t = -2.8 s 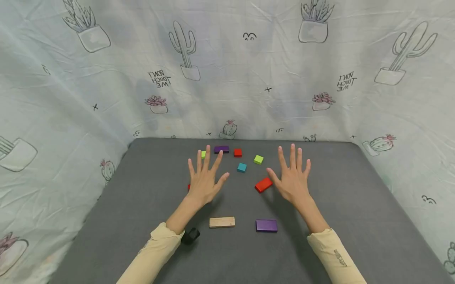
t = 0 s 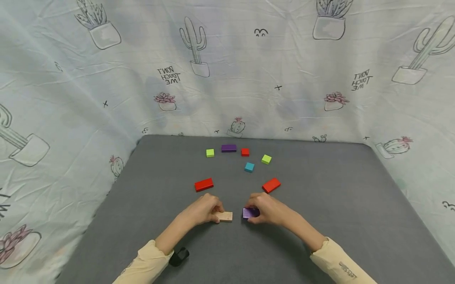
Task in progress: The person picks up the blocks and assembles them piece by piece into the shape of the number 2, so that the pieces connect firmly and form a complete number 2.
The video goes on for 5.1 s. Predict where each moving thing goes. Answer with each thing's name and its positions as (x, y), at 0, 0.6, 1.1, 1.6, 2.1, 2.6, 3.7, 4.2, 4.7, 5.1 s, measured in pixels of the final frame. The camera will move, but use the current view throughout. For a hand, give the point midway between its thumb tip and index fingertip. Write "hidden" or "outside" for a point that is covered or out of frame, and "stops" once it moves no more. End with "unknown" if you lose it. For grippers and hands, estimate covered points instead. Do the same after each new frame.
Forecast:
purple rectangular block: (251, 213) (248, 215) (242, 216) stops
red rectangular block: (204, 185) (204, 185) (204, 185) (204, 185) (204, 185) (204, 185) (205, 183) (204, 187) (217, 187) (221, 193)
left hand: (219, 220) (219, 219) (218, 219) (219, 219) (219, 219) (219, 220) (207, 183) (204, 191) (216, 191) (220, 197)
right hand: (245, 217) (241, 218) (235, 221) (232, 221) (228, 223) stops

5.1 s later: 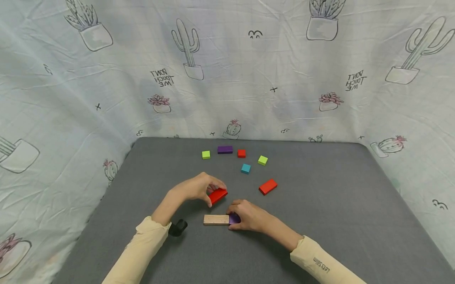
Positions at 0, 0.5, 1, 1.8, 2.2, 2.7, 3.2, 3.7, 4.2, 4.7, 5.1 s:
red rectangular block: (217, 196) (213, 204) stops
left hand: (216, 200) (212, 208) (212, 209) (214, 205) (216, 206) (216, 206) (213, 217) stops
right hand: (225, 224) (225, 225) (224, 225) (225, 224) (225, 225) (224, 224) (224, 223) (224, 222) (220, 213) (213, 208) (215, 203)

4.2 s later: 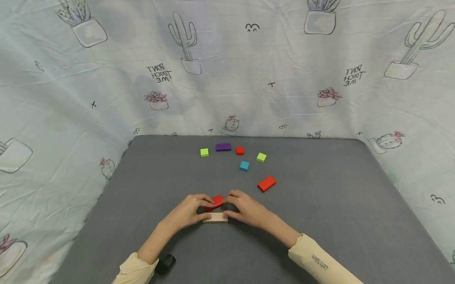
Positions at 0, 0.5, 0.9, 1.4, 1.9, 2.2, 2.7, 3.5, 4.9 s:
red rectangular block: (267, 184) (267, 184) (267, 184) (265, 184) (266, 185) (265, 183) (256, 173) (233, 178) (226, 189)
right hand: (219, 211) (212, 206) (214, 201) (258, 182) (260, 188) (263, 186) (253, 177) (230, 181) (223, 193)

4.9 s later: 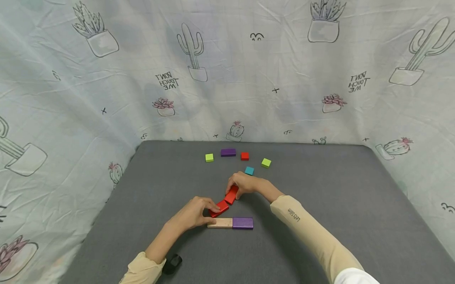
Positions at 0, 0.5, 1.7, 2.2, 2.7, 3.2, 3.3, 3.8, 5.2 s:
small teal block: (250, 170) (250, 170) (250, 170) (250, 170) (247, 170) (242, 173) (241, 176) (238, 181) (238, 181)
right hand: (229, 199) (228, 197) (253, 171) (247, 168) (242, 170) (239, 174) (238, 176) (234, 181) (256, 162)

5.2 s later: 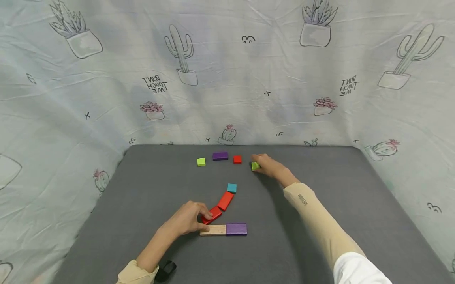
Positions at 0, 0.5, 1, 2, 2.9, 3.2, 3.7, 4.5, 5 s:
small lime green block: (255, 166) (238, 170) (229, 177) stops
small red block: (237, 159) (237, 159) (237, 159) (236, 162) (236, 164) (233, 165) (227, 167) (225, 171) (225, 172)
right hand: (250, 167) (236, 171) (226, 178) (230, 165) (237, 165) (232, 166) (226, 168) (223, 171) (223, 172)

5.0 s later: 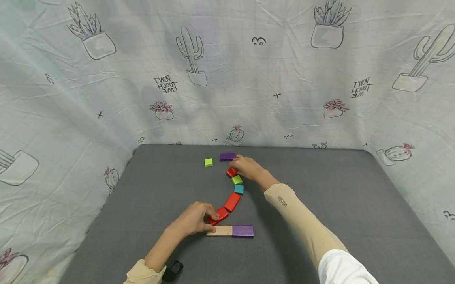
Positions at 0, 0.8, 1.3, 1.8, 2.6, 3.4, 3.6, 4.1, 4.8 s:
dark purple rectangular block: (228, 157) (228, 157) (228, 157) (228, 157) (228, 157) (224, 157) (226, 155) (214, 151) (209, 174)
right hand: (230, 173) (229, 172) (231, 164) (226, 176) (225, 172) (224, 158) (225, 156) (211, 154) (206, 175)

